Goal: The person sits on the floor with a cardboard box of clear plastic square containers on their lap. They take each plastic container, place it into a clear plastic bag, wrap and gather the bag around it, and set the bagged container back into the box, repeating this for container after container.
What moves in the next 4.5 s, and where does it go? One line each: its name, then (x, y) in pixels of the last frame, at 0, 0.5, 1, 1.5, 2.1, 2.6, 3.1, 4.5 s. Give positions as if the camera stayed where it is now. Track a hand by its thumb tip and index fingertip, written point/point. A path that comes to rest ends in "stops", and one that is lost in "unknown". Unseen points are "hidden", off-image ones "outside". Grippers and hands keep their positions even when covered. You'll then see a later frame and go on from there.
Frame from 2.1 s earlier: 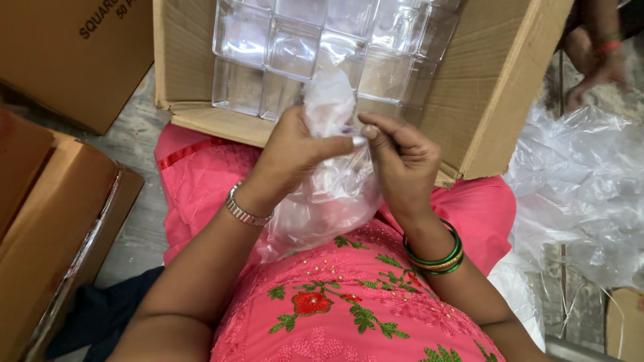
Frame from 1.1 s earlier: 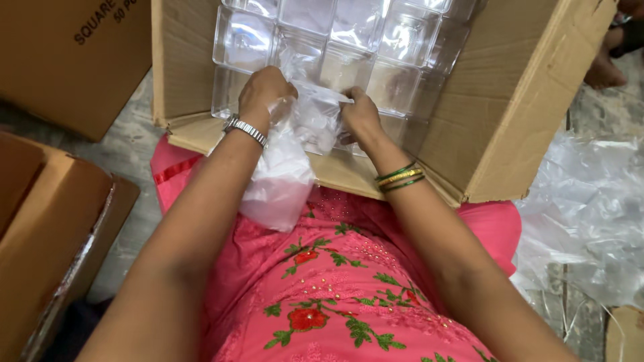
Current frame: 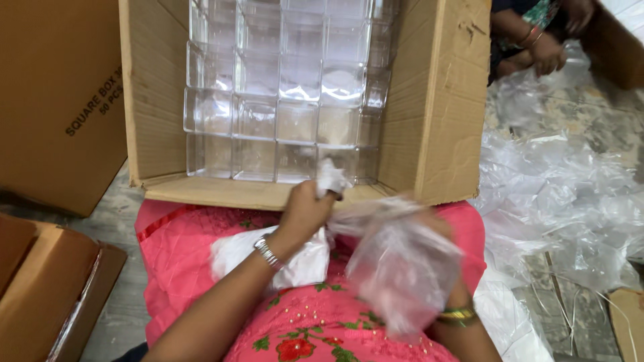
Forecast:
bundle of plastic bags: (292, 251) (240, 223) (205, 157) (124, 116) (156, 92) (151, 95) (156, 101) (151, 109)
clear plastic bag: (401, 263) (522, 226) (490, 163) hidden hidden hidden hidden hidden
clear square container: (402, 266) (520, 227) (488, 164) hidden hidden hidden hidden hidden
clear square container: hidden hidden hidden hidden outside outside (316, 123) (320, 171)
open cardboard box: (297, 101) (297, 101) (271, 25) (270, 11) outside outside outside (265, 10)
left hand: (336, 191)/(332, 194) (246, 142)/(239, 145) (187, 64)/(176, 49) (151, 3)/(134, 14) outside outside (137, 3)/outside (133, 3)/outside
right hand: (406, 230)/(400, 223) (531, 245)/(545, 237) (484, 163)/(498, 158) outside outside outside (327, 110)/(309, 84) (363, 14)/outside

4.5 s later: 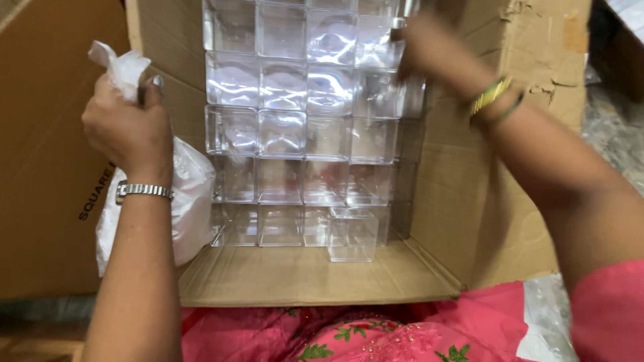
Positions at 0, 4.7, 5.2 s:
clear square container: hidden (353, 223) (349, 239)
right hand: (399, 70)/(392, 33) (364, 222)/(363, 209) (402, 181)/(400, 180)

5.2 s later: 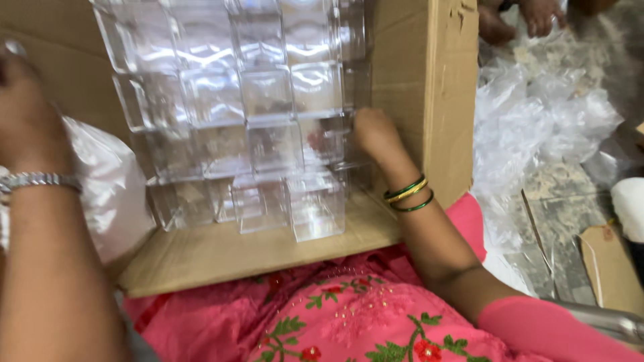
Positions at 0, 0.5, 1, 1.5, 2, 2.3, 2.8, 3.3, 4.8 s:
bundle of plastic bags: hidden (102, 185) (104, 182) (110, 183) (117, 177) (85, 109) outside outside outside
open cardboard box: hidden (252, 106) (252, 87) (254, 87) (280, 80) (283, 130) stops
right hand: (364, 126)/(362, 126) (359, 86)/(346, 66) (352, 103)/(349, 81) outside outside outside outside outside outside

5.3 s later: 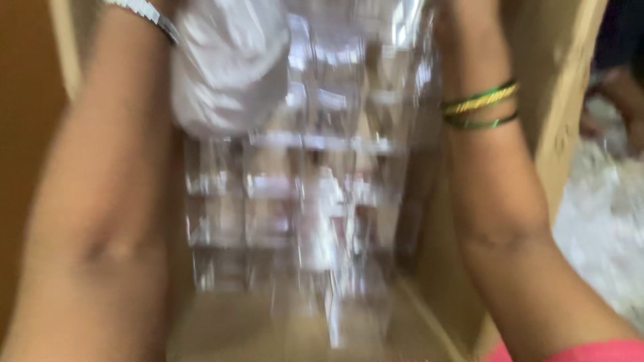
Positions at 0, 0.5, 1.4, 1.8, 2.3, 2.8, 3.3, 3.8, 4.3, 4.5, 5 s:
bundle of plastic bags: (242, 166) (264, 341) (267, 297) (264, 361) outside outside outside outside outside outside outside
row of clear square containers: (321, 78) (352, 260) (332, 217) (332, 245) (319, 239) stops

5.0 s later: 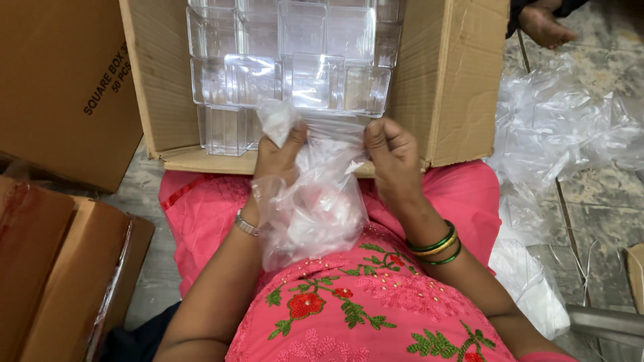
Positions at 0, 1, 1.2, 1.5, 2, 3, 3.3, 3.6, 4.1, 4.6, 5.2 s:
bundle of plastic bags: (307, 191) (302, 155) (316, 180) (324, 209) (329, 197) (335, 185) (304, 188) (311, 189) (298, 187) (307, 196) (324, 214)
clear square container: hidden hidden hidden hidden hidden hidden hidden hidden hidden (338, 141) (386, 159)
clear square container: hidden (348, 114) (368, 105) (402, 159) (507, 162) hidden hidden hidden hidden hidden hidden
clear plastic bag: (317, 176) (312, 49) (351, 90) (396, 149) (504, 155) (565, 185) hidden hidden hidden hidden hidden
clear plastic bag: hidden hidden hidden hidden hidden hidden (329, 169) (332, 174) (331, 156) (314, 92) (367, 139)
left hand: (306, 117)/(310, 122) (289, 77)/(292, 62) (314, 91)/(319, 80) (345, 124)/(344, 141) (352, 143)/(339, 125) (344, 151)/(340, 135) (306, 150)/(301, 139) (306, 141)/(311, 142) (298, 127)/(296, 117) (307, 113)/(308, 119) (332, 143)/(339, 139)
right hand: (371, 122)/(363, 141) (365, 61)/(360, 53) (377, 79)/(367, 64) (393, 141)/(375, 126) (546, 169)/(532, 153) (446, 150)/(417, 132) (364, 154)/(371, 141) (357, 152)/(354, 150) (391, 127)/(406, 117) (370, 122)/(363, 116) (398, 144)/(379, 129)

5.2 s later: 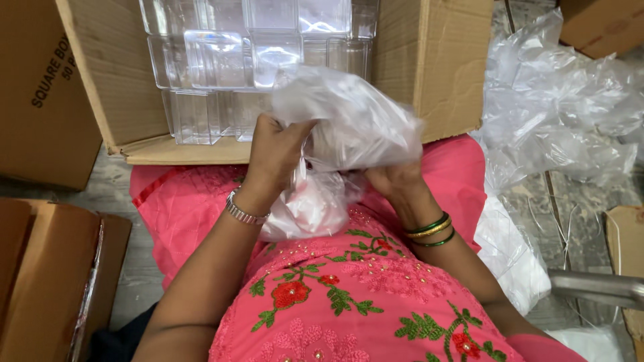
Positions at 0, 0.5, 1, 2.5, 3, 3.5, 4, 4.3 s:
bundle of plastic bags: (307, 201) (305, 196) (293, 176) (268, 171) (279, 180) (291, 182) (290, 190) (287, 194)
clear square container: (367, 141) (485, 153) hidden hidden hidden hidden hidden hidden
clear plastic bag: (347, 119) (478, 148) (530, 152) hidden hidden hidden hidden hidden
clear plastic bag: hidden hidden hidden hidden (304, 142) (308, 150) (319, 161) (314, 164)
left hand: (311, 125)/(318, 120) (329, 145)/(320, 133) (273, 106)/(294, 109) (214, 102)/(251, 91) (274, 125)/(265, 113) (279, 121)/(272, 113) (294, 135)/(298, 134) (285, 125)/(292, 123)
right hand: (380, 123)/(360, 107) (504, 156)/(531, 134) (531, 158)/(542, 169) (294, 106)/(301, 106) (326, 114)/(323, 105) (327, 111)/(326, 120) (339, 110)/(331, 120) (351, 101)/(336, 107)

